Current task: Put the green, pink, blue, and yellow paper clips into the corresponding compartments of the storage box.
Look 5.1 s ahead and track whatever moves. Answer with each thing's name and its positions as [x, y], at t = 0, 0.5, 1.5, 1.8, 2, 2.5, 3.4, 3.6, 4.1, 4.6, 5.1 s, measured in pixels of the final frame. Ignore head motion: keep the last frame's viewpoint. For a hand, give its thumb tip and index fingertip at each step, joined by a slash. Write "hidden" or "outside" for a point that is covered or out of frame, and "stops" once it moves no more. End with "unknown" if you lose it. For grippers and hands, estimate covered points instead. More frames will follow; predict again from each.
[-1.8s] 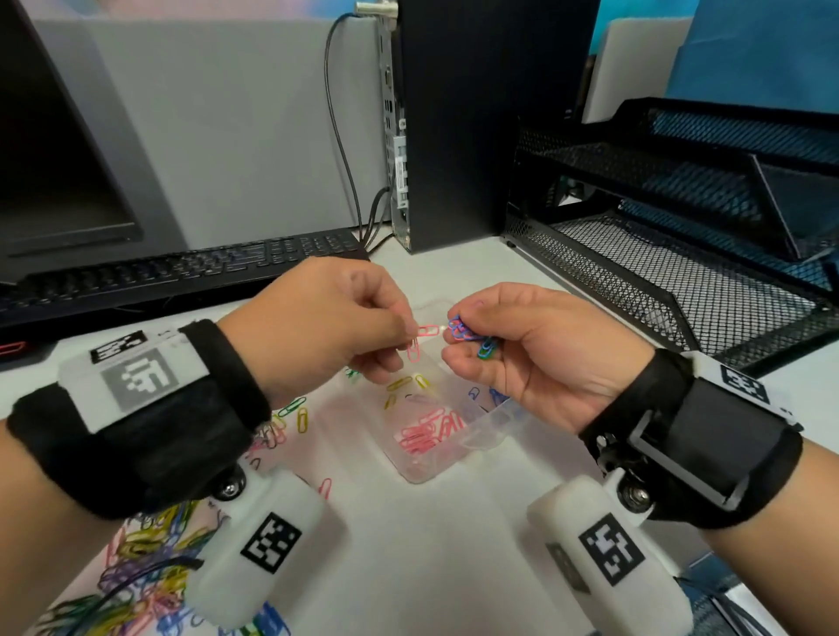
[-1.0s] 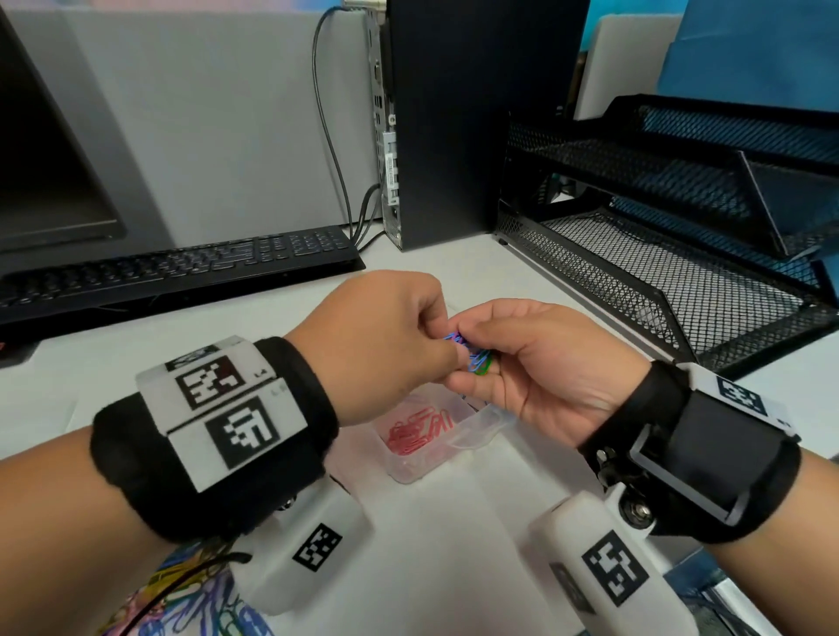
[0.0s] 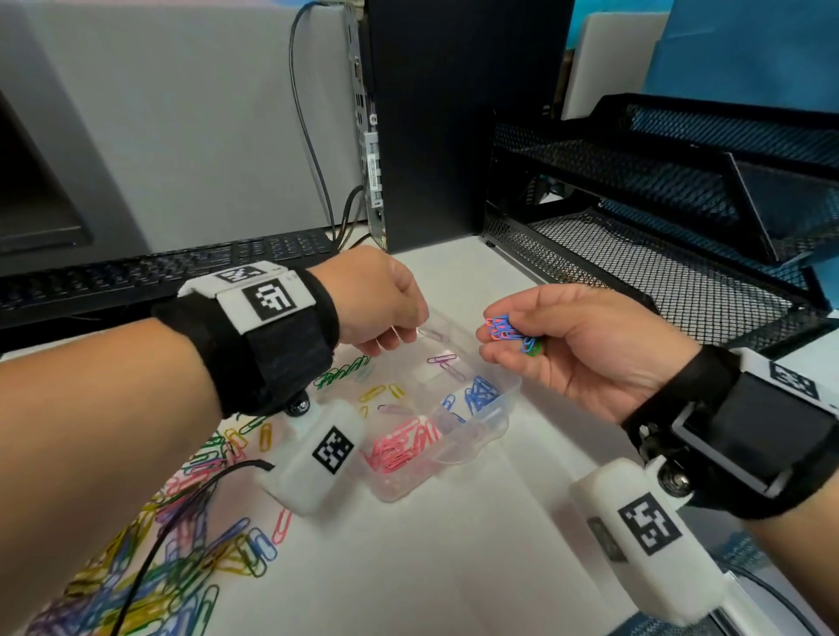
small bunch of mixed paper clips: [514, 334] [514, 351] [527, 355] [534, 353] [526, 352] [471, 355] [446, 368] [456, 371] [466, 359] [484, 357] [532, 342]
blue paper clip: hidden hidden [513, 327] [478, 345] hidden hidden hidden hidden hidden hidden hidden
left hand: [414, 319]/[421, 324] [496, 342]/[484, 331] [501, 334]/[491, 338] [461, 343]/[459, 353] [478, 330]/[474, 338] [415, 318]/[417, 325] [396, 343]/[398, 355] [389, 357]/[391, 364] [431, 346]/[419, 353] [437, 348]/[449, 340] [523, 329]/[505, 335]
right hand: [509, 322]/[485, 319] [491, 330]/[473, 327] [510, 340]/[497, 335] [524, 341]/[506, 334] [513, 340]/[491, 330] [469, 353]/[444, 326] [447, 369]/[414, 332] [458, 372]/[425, 336] [461, 359]/[429, 323] [464, 357]/[429, 322] [509, 324]/[487, 285]

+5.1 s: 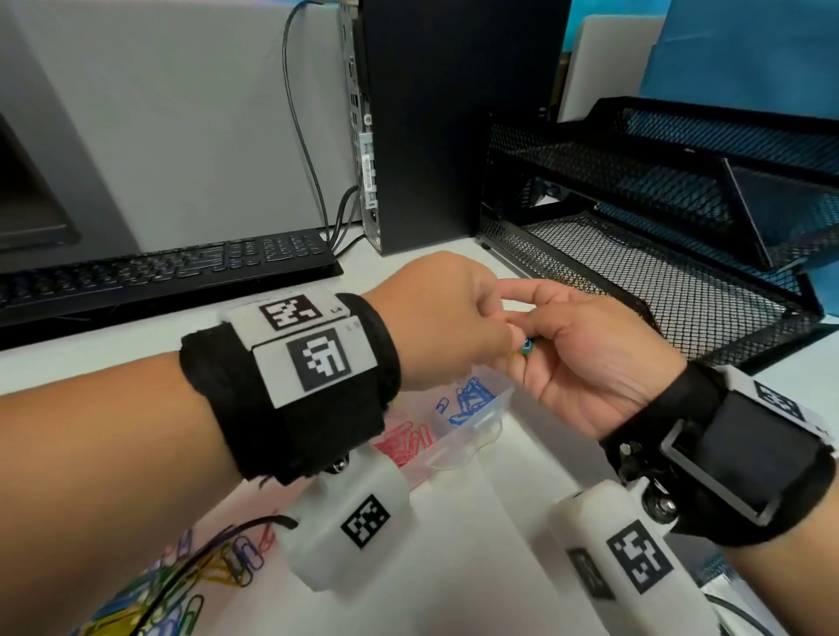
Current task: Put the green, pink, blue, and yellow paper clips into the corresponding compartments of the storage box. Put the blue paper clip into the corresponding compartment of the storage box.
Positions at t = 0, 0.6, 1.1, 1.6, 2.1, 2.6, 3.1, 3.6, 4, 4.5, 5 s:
clear plastic storage box: [439, 422] [439, 422] [439, 422] [439, 422] [439, 422] [439, 422] [439, 422] [413, 458] [425, 459] [431, 456] [412, 451]
small bunch of mixed paper clips: [526, 346] [498, 336] [460, 344] hidden hidden hidden hidden hidden hidden hidden hidden
green paper clip: hidden hidden hidden [446, 356] [454, 343] [351, 324] hidden hidden hidden hidden hidden
left hand: [517, 334]/[498, 339] [468, 326]/[490, 330] [451, 339]/[442, 335] [359, 359]/[364, 367] [462, 351]/[437, 357] [351, 321]/[347, 326] [329, 330]/[338, 328] [395, 454]/[414, 444] [393, 464]/[385, 460] [389, 457]/[377, 454] [423, 370]/[426, 353]
right hand: [502, 328]/[481, 289] [488, 319]/[464, 286] [453, 336]/[424, 284] [469, 278]/[431, 293] [501, 263]/[435, 291] [455, 254]/[428, 263] [473, 436]/[459, 438] [474, 462]/[462, 454] [474, 462]/[464, 456] [483, 464]/[471, 457] [545, 417]/[511, 395]

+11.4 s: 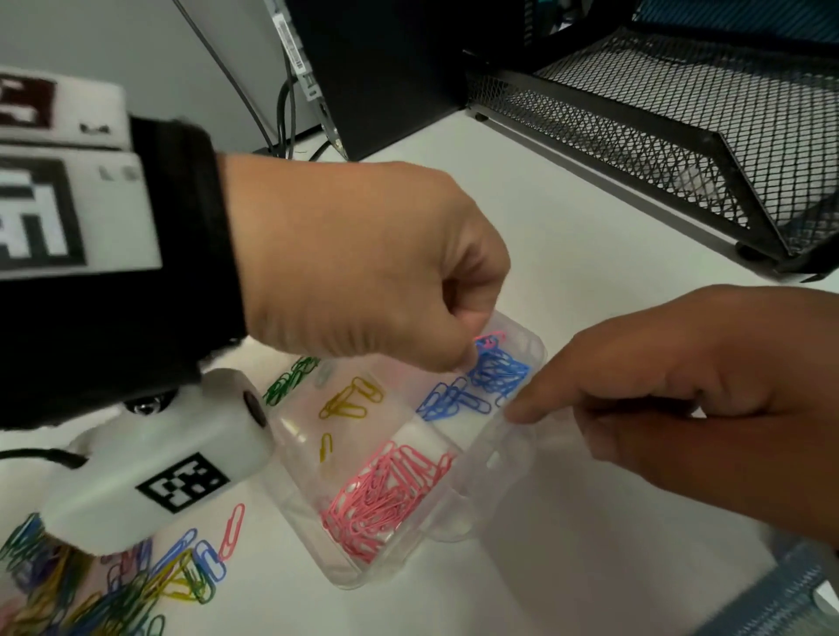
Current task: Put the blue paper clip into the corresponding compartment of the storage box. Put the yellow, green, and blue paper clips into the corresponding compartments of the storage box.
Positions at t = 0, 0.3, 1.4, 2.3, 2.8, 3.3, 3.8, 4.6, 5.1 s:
handful of mixed paper clips: hidden hidden hidden hidden hidden [60, 621] [85, 569] [39, 521] [15, 526]

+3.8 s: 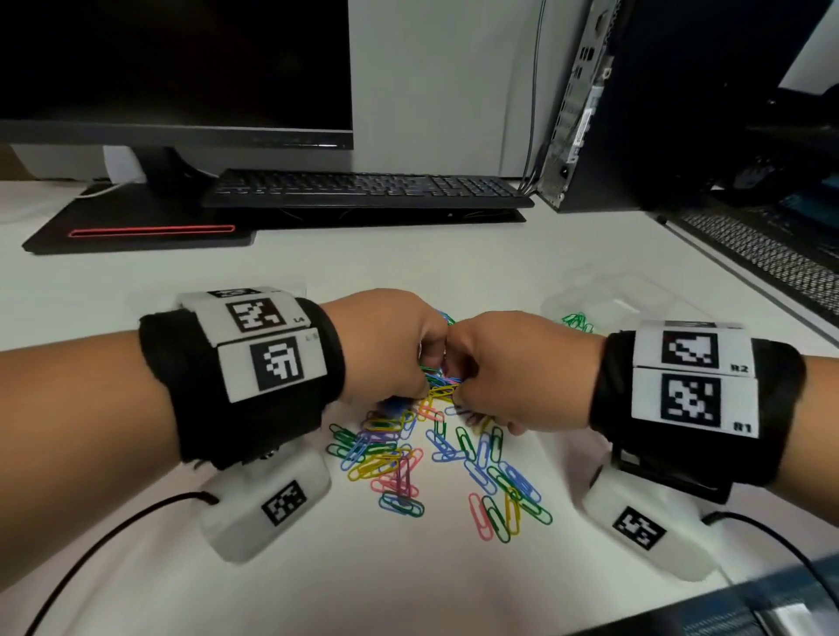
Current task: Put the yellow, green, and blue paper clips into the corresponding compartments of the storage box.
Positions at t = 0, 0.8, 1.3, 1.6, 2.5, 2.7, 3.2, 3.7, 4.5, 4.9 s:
handful of mixed paper clips: [439, 383] [472, 333] [479, 327] [494, 315] [550, 319] [525, 325] [508, 333] [504, 325] [603, 314] [591, 291]
yellow paper clip: hidden hidden hidden hidden hidden hidden [529, 291] [631, 257] hidden hidden
green paper clip: hidden hidden hidden hidden hidden hidden hidden hidden [645, 288] [631, 266]
left hand: [427, 381]/[430, 369] [449, 328]/[465, 327] [480, 310]/[482, 312] [488, 305]/[495, 292] [539, 229]/[589, 285] [511, 248]/[549, 282] [490, 271]/[537, 299] [518, 294]/[541, 284] [621, 286]/[644, 292] [614, 262]/[626, 261]
right hand: [461, 385]/[457, 377] [480, 346]/[485, 337] [477, 326]/[483, 320] [495, 312]/[509, 305] [550, 289]/[556, 295] [528, 285]/[532, 282] [540, 282]/[504, 264] [631, 264]/[603, 254] [652, 287]/[655, 281] [644, 273]/[645, 263]

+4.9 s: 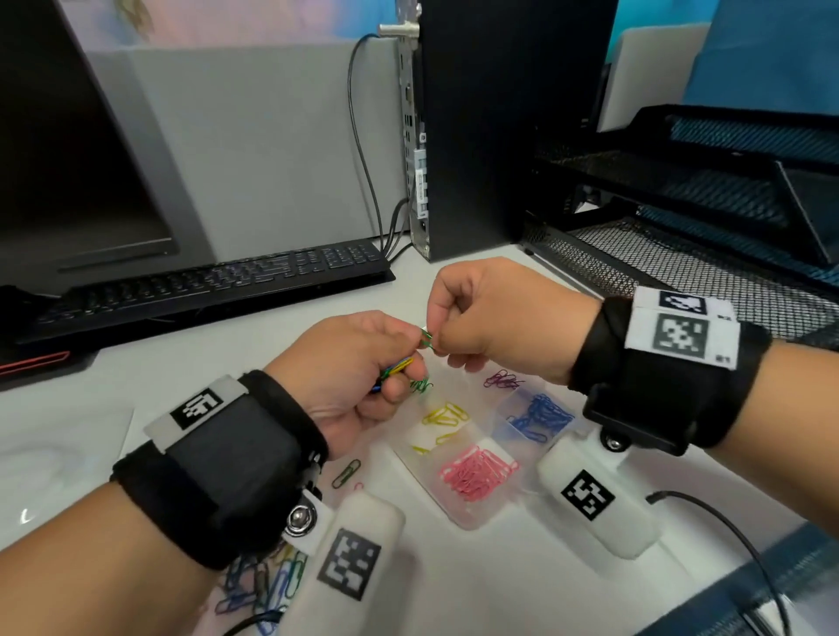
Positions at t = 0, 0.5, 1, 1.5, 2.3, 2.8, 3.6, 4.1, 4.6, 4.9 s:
handful of mixed paper clips: [391, 372] [326, 374] [346, 404] [383, 402] [408, 409] [416, 409] [392, 408] [389, 408] [399, 411] [416, 422]
blue paper clip: hidden hidden hidden hidden [430, 393] [425, 371] hidden hidden hidden hidden
yellow paper clips: hidden hidden hidden hidden hidden hidden [430, 385] [483, 412] hidden hidden
left hand: [411, 337]/[418, 336] [314, 317]/[350, 333] [304, 327]/[374, 354] [348, 332]/[426, 370] [358, 351]/[428, 362] [420, 403]/[435, 359] [385, 389]/[404, 353] [378, 385]/[404, 353] [350, 349]/[415, 363] [360, 358]/[433, 370]
right hand: [441, 343]/[437, 335] [429, 338]/[425, 351] [483, 506]/[480, 478] [399, 456]/[398, 438] [439, 408]/[412, 398] [430, 372]/[414, 383] [452, 363]/[448, 377] [497, 396]/[498, 408] [460, 379]/[455, 386] [430, 440]/[432, 438]

